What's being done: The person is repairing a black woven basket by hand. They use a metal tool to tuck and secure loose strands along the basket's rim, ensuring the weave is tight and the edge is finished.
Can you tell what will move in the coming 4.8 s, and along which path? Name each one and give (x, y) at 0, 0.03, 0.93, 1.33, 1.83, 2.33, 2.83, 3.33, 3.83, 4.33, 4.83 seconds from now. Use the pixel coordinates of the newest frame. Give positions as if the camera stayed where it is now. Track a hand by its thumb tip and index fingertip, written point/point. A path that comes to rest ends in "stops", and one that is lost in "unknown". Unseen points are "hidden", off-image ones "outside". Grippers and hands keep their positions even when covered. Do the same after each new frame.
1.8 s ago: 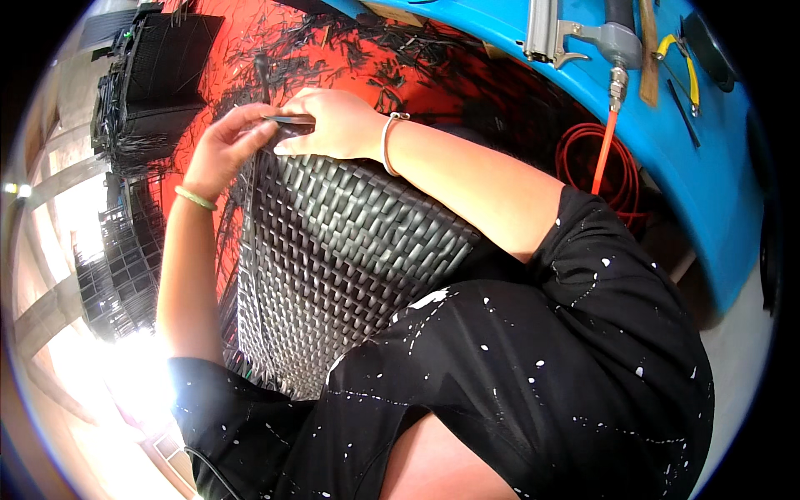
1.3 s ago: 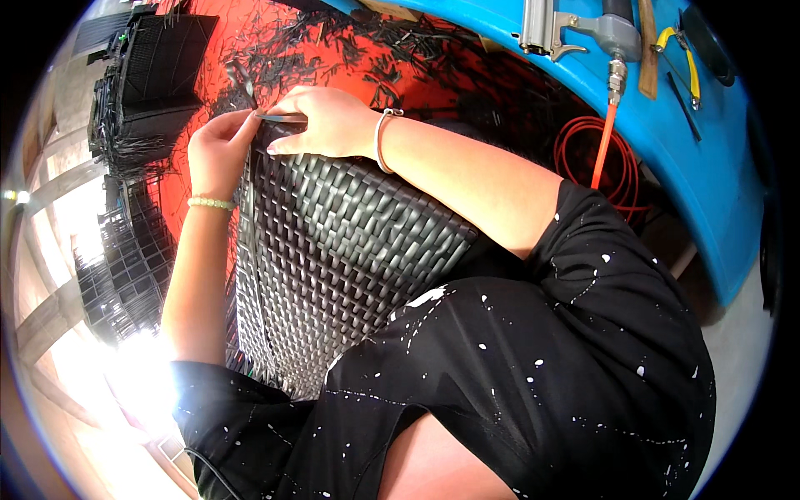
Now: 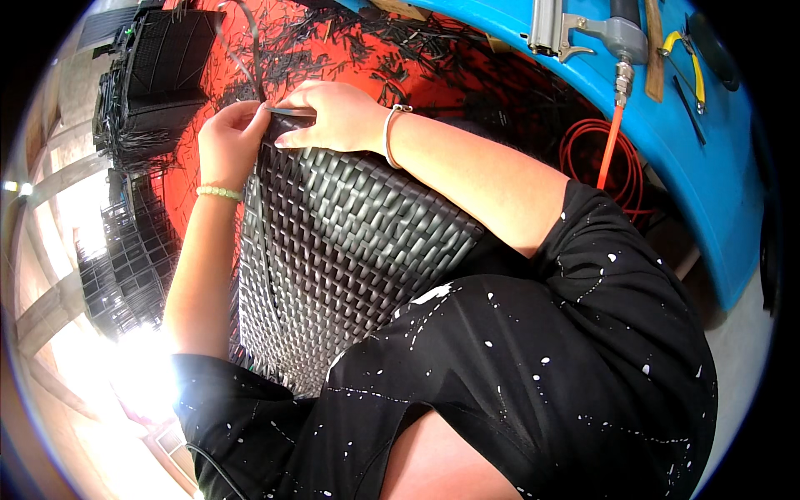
black woven basket: (335, 252) (335, 252) (332, 249) (328, 250) (321, 255) (319, 267) (318, 273) (325, 266) (328, 260) (334, 257) (336, 252)
metal weaving tool: (296, 111) (297, 110) (301, 109) (302, 108) (305, 109) (307, 104) (404, 70) (374, 25) (368, 15) (390, 65) (319, 82)
long black plastic strand: (255, 50) (251, 43) (153, 182) (141, 197) (229, 231) (260, 203) (255, 190) (284, 108) (288, 104) (288, 102) (292, 95)
left hand: (266, 106)/(261, 111) (262, 105)/(259, 111) (28, 273)/(34, 235) (52, 329)/(46, 309) (187, 309)/(188, 321) (245, 291)/(245, 301) (231, 255)/(214, 245) (282, 146)/(265, 125) (278, 141)/(268, 120) (277, 137)/(271, 117) (273, 135)/(273, 118)
right hand: (283, 146)/(283, 113) (282, 147)/(282, 114) (284, 145)/(283, 115) (286, 147)/(279, 107) (294, 142)/(279, 104) (300, 134)/(280, 104) (300, 114)/(342, 89) (295, 110)/(320, 81) (296, 107)/(320, 79) (296, 109)/(332, 87) (297, 81)/(330, 94)

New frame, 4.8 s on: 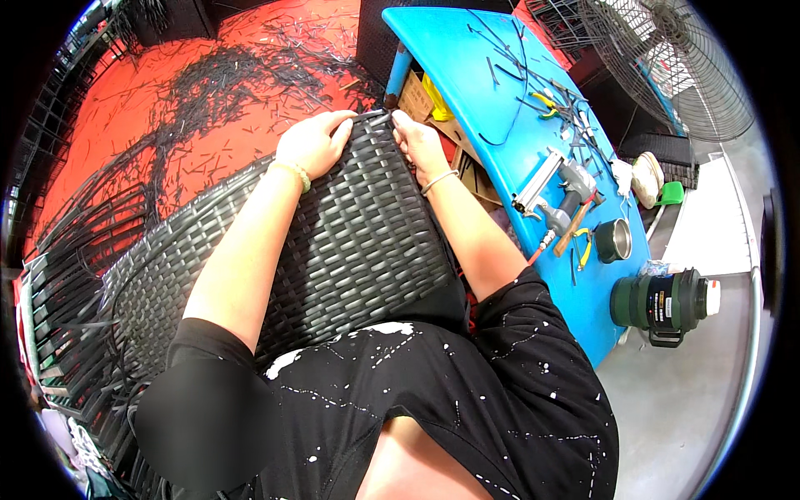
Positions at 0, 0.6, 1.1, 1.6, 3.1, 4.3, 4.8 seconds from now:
metal weaving tool: (402, 127) (405, 110) (409, 98) (389, 109) (398, 109) (355, 105) (503, 80)
long black plastic strand: (368, 114) (369, 114) (369, 114) (368, 116) (385, 114) (359, 115) (442, 107)
right hand: (395, 113)/(395, 140) (384, 125)/(400, 105) (387, 118)/(390, 112) (382, 120)/(393, 105) (408, 119)/(393, 96) (370, 122)/(369, 105) (486, 87)/(491, 78)

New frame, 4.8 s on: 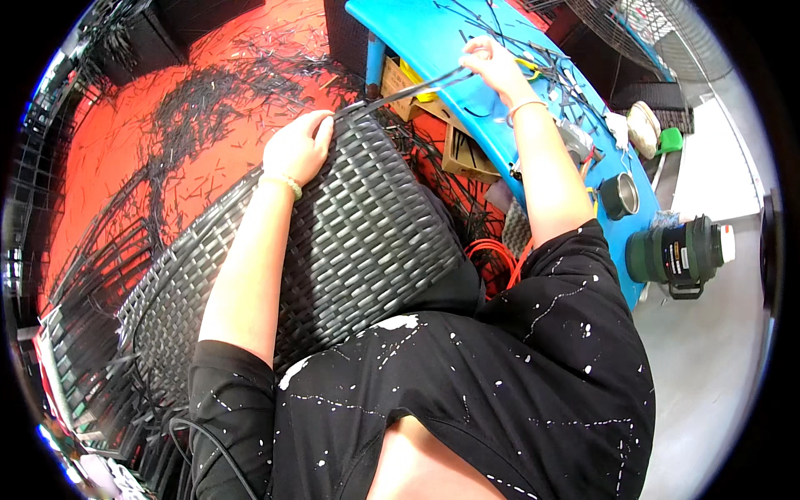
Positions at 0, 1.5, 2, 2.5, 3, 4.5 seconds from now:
black woven basket: (300, 247) (299, 257) (300, 250) (299, 247) (300, 239) (308, 231)
metal weaving tool: (475, 50) (576, 57) (640, 119) (693, 132) (444, 87) (419, 118)
long black plastic strand: (419, 87) (453, 97) (489, 82) (513, 93) (472, 104) (458, 101)
right hand: (459, 59)/(463, 50) (554, 55)/(552, 57) (663, 96)/(657, 93) (698, 130)/(695, 121) (445, 77)/(433, 73) (404, 132)/(412, 140)

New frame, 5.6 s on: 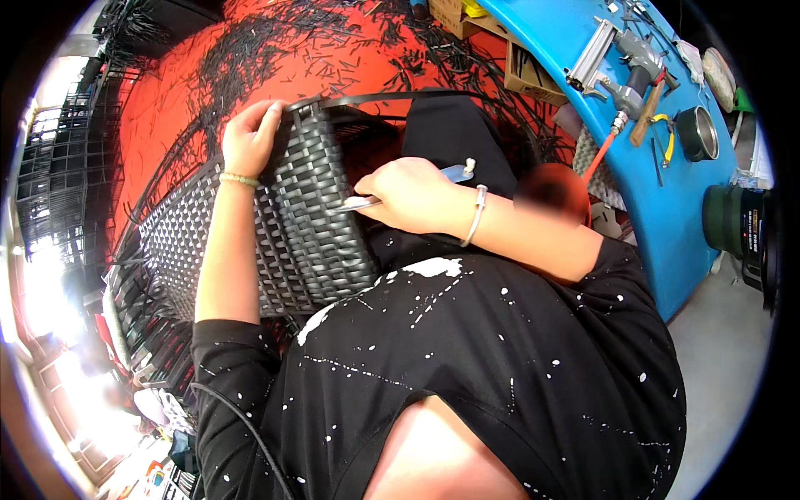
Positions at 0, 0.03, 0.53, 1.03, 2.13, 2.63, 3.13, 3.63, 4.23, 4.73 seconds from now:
black woven basket: (265, 225) (264, 223) (276, 204) (278, 213) (252, 215) (253, 212) (253, 213) (257, 211) (255, 214) (256, 207)
metal weaving tool: (375, 199) (374, 200) outside (555, 17) (374, 106) (356, 100) (355, 104) (341, 104) (332, 97) (334, 101)
long black plastic strand: (431, 94) (430, 91) (463, 118) (423, 96) (389, 52) stops
left hand: (276, 106)/(281, 105) (275, 105)/(280, 104) (271, 114)/(281, 112) (278, 112)/(284, 109) (309, 134)/(305, 120) (306, 132)/(306, 121) (301, 131)/(304, 121) (311, 117)/(296, 119) (314, 115)/(299, 115) (304, 117)/(292, 105)
right hand: (358, 205)/(378, 200) (366, 203)/(381, 198) outside/(568, 2) outside (407, 119)/(387, 106) (391, 105)/(383, 97) (391, 112)/(378, 104) (367, 104)/(361, 95) (349, 79)/(351, 72) (376, 95)/(379, 87)

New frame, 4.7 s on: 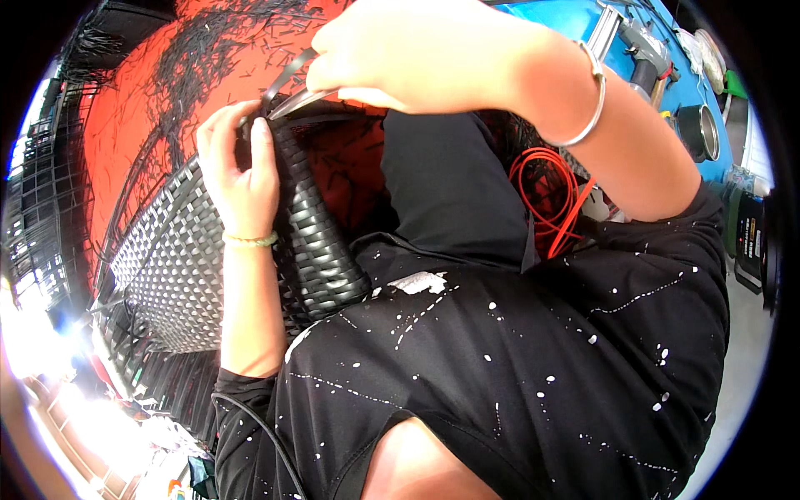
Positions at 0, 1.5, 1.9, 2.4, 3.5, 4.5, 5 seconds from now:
black woven basket: (222, 244) (246, 235) (246, 238) (245, 234) (253, 229) stops
metal weaving tool: (302, 100) (303, 109) (289, 110) hidden (298, 106) (287, 112) (292, 103)
long black plastic strand: (294, 67) (294, 85) (281, 97) hidden (295, 81) (278, 94) (290, 84)
left hand: (266, 122)/(250, 109) (249, 115)/(236, 108) (259, 111)/(248, 103) (276, 97)/(272, 79) (272, 96)/(259, 96) (263, 105)/(251, 107) (274, 98)/(261, 97)
right hand: (359, 89)/(361, 77) (383, 124)/(387, 109) (359, 107)/(357, 97) (266, 105)/(255, 107) (353, 84)/(348, 67) (345, 82)/(337, 65) (302, 79)/(298, 65)

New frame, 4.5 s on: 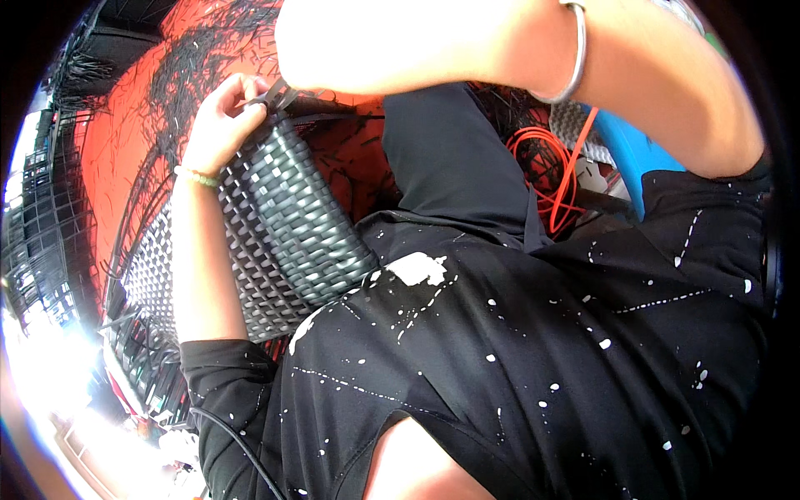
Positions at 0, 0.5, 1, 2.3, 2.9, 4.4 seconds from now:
long black plastic strand: (275, 91) (289, 80) (285, 88) (271, 103) (270, 95) (276, 92)
right hand: (341, 67)/(332, 52) (298, 68)/(294, 56) (283, 72)/(284, 61) (281, 86)/(291, 75) (320, 76)/(328, 71) (329, 56)/(308, 41)

